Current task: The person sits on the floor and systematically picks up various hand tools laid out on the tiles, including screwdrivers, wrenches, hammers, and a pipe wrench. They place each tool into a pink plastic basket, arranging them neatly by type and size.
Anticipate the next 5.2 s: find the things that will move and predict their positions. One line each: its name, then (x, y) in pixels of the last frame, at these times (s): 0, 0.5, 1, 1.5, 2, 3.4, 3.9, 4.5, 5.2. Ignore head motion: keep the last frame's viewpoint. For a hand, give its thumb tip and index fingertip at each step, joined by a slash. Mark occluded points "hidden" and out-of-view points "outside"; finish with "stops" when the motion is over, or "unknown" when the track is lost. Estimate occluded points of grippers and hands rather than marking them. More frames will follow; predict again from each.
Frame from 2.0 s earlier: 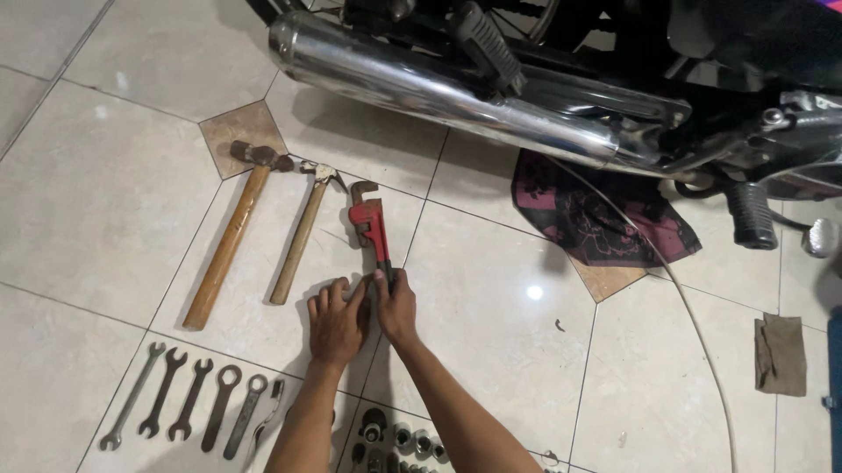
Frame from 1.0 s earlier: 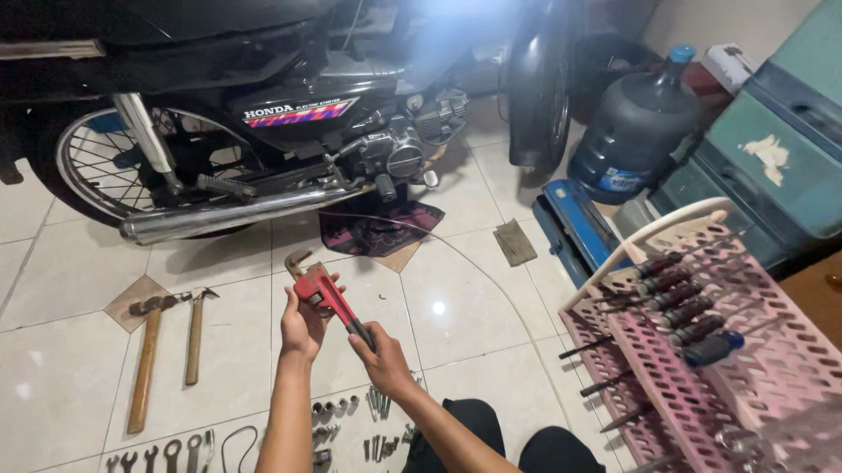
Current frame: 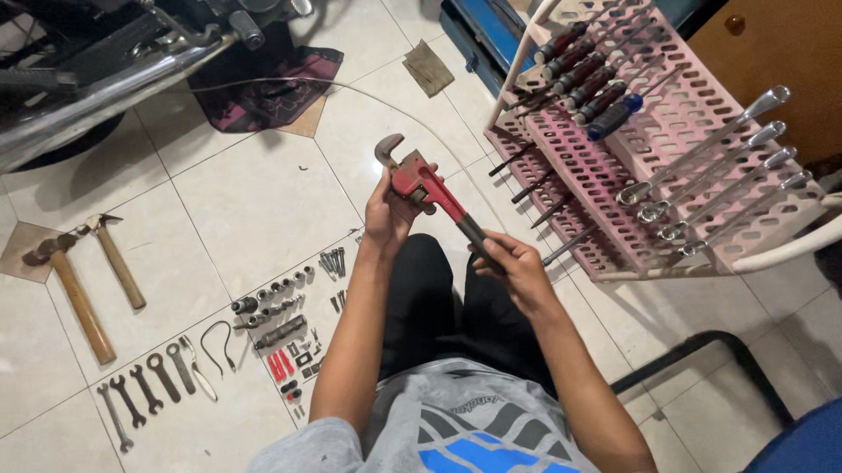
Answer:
red pipe wrench: (442, 197) (450, 207) (437, 229) (424, 239) (447, 237) (422, 222) (422, 233) (475, 217) (557, 147)
left hand: (382, 167)/(422, 160) (359, 202)/(393, 191) (343, 179)/(383, 192) (356, 162)/(407, 157) (387, 182)/(419, 184) (382, 160)/(413, 148) (389, 172)/(418, 179) (450, 174)/(470, 176) (525, 205)/(530, 200)
right hand: (489, 243)/(479, 233) (527, 204)/(526, 201) (510, 243)/(498, 231) (471, 291)/(457, 274) (486, 269)/(465, 294) (456, 273)/(457, 264) (449, 283)/(448, 273) (480, 264)/(480, 275) (547, 176)/(535, 183)

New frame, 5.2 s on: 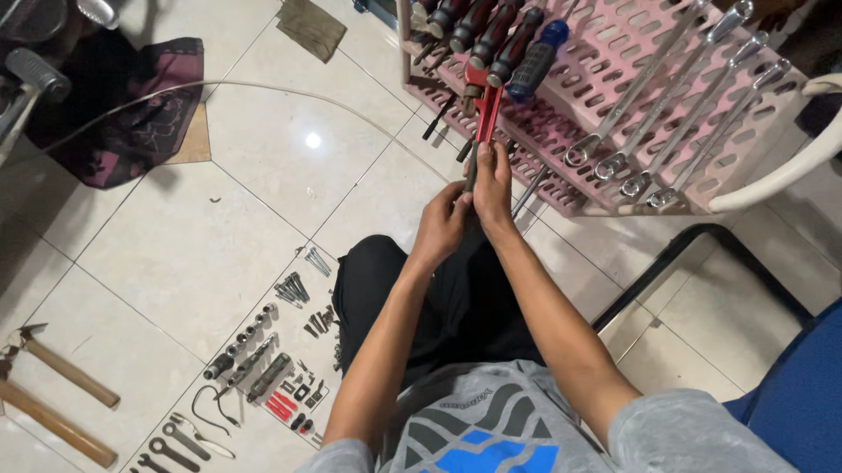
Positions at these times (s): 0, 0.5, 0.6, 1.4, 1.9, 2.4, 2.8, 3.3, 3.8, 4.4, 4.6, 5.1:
red pipe wrench: (487, 121) (499, 102) (492, 99) (492, 89) (496, 86) (496, 61) stops
small claw hammer with pale wooden handle: (68, 369) (68, 369) (68, 369) (68, 369) (68, 369) (68, 369) (68, 369) (68, 369) (68, 369) (89, 343) (99, 338) (78, 351)
left hand: (469, 192)/(473, 181) (484, 114)/(486, 114) (478, 112)/(481, 108) (469, 127)/(461, 113) (470, 146)/(452, 130) (432, 281)/(424, 260) (362, 309)/(349, 290) (149, 383)/(161, 363) (94, 424)/(84, 437) (122, 391)/(109, 395) (111, 387)/(98, 395) (101, 397)/(84, 399)
right hand: (486, 144)/(475, 153) (506, 89)/(499, 103) (506, 93)/(499, 107) (501, 89)/(507, 89) (493, 100)/(502, 98) (417, 261)/(417, 258) (346, 301)/(344, 296) (143, 397)/(145, 386) (126, 412)/(135, 395) (99, 386)/(116, 369) (66, 372)/(86, 369) (52, 377)/(73, 379)

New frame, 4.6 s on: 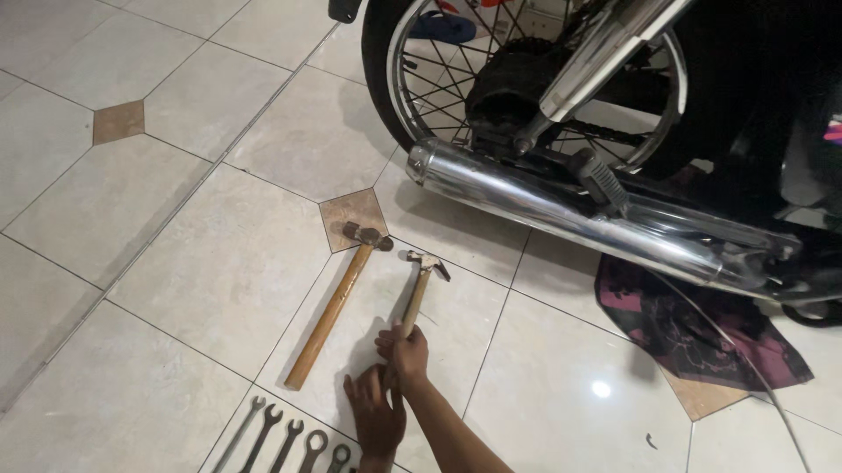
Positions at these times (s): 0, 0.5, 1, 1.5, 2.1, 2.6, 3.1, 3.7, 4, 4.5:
small claw hammer with pale wooden handle: (412, 315) (410, 316) (413, 379) outside outside outside outside outside outside outside
left hand: (392, 380)/(379, 365) (385, 378)/(377, 356) (339, 365)/(366, 347) outside outside outside outside outside outside outside
right hand: (395, 319)/(392, 327) (405, 327)/(396, 338) (426, 465)/outside outside outside outside outside outside outside outside

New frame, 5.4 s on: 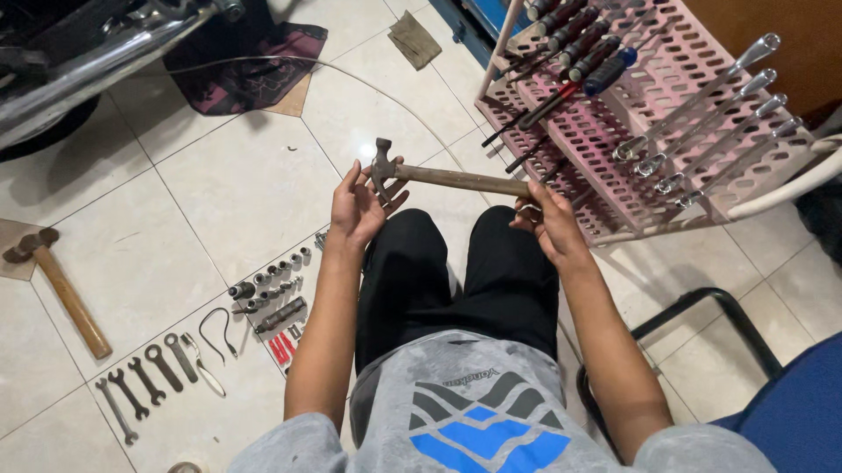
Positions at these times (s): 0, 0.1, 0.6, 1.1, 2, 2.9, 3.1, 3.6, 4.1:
small claw hammer with pale wooden handle: (457, 180) (464, 184) (476, 207) (453, 244) (554, 211) (569, 168) (563, 168) (564, 167) (577, 161)
left hand: (355, 163)/(386, 157) (361, 172)/(392, 168) (392, 206)/(421, 218) (408, 165)/(438, 161) (502, 253)/(508, 246) (527, 214)/(535, 214) (526, 204)/(533, 207) (518, 213)/(523, 218) (535, 193)/(538, 199)
right hand: (535, 186)/(524, 193) (544, 177)/(532, 184) (517, 194)/(512, 186) (455, 279)/(446, 266) (531, 209)/(531, 201) (542, 199)/(535, 195) (542, 194)/(537, 191) (541, 193)/(539, 190) (557, 178)/(553, 177)

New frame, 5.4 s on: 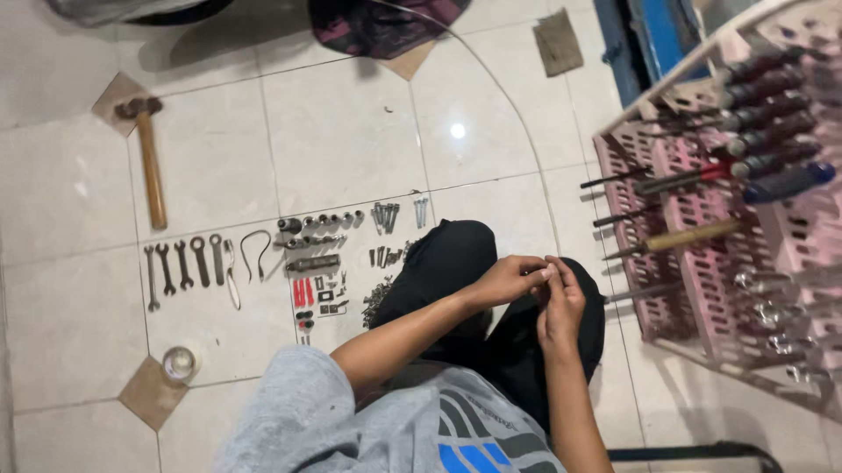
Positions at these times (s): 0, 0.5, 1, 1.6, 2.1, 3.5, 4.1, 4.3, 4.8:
large ball-peen hammer with orange wooden handle: (149, 166) (149, 166) (149, 166) (177, 130) (198, 120) (266, 98) (294, 126) (345, 165) (493, 263)
left hand: (549, 272)/(553, 271) (311, 173)/(318, 171) (179, 183)/(131, 195) (173, 164)/(158, 161) (167, 168)/(170, 157) (201, 133)/(174, 122) (245, 83)/(284, 84) (284, 88)/(336, 77) (460, 166)/(495, 168)
right hand: (553, 266)/(548, 257) (383, 222)/(380, 212) (286, 181)/(291, 176) (192, 163)/(202, 154) (201, 157)/(222, 143) (258, 122)/(269, 120) (284, 168)/(300, 153) (338, 212)/(353, 199) (477, 321)/(487, 295)

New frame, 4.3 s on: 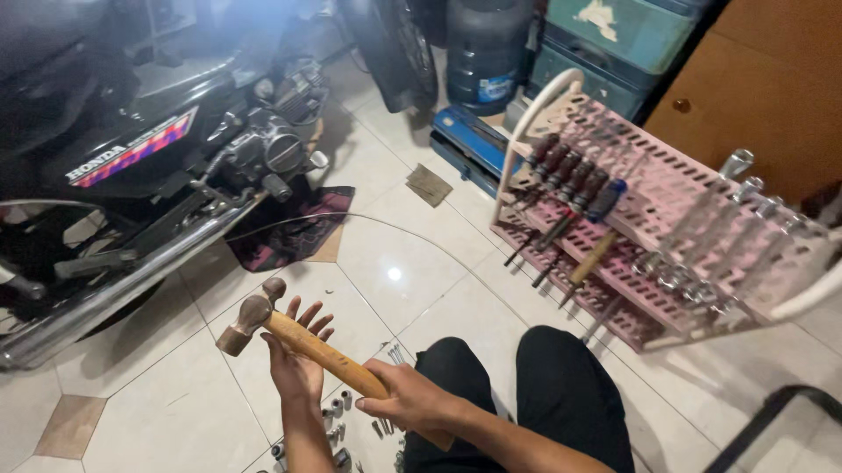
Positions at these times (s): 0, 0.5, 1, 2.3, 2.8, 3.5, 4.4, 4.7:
large ball-peen hammer with orange wooden handle: (339, 365) (470, 362) (495, 345) (521, 326) (475, 331) (503, 379) (503, 419) (539, 389)
left hand: (261, 335)/(297, 305) (424, 314)/(448, 300) (465, 291)/(493, 286) (470, 317)/(484, 293) (430, 311)/(446, 292) (512, 301)/(519, 310) (555, 401)/(547, 399) (547, 440)/(544, 432)
right hand: (356, 406)/(361, 389) (515, 427)/(507, 401) (554, 409)/(548, 390) (601, 373)/(586, 374) (545, 391)/(543, 364) (561, 353)/(545, 338) (563, 358)/(553, 348) (600, 336)/(592, 328)

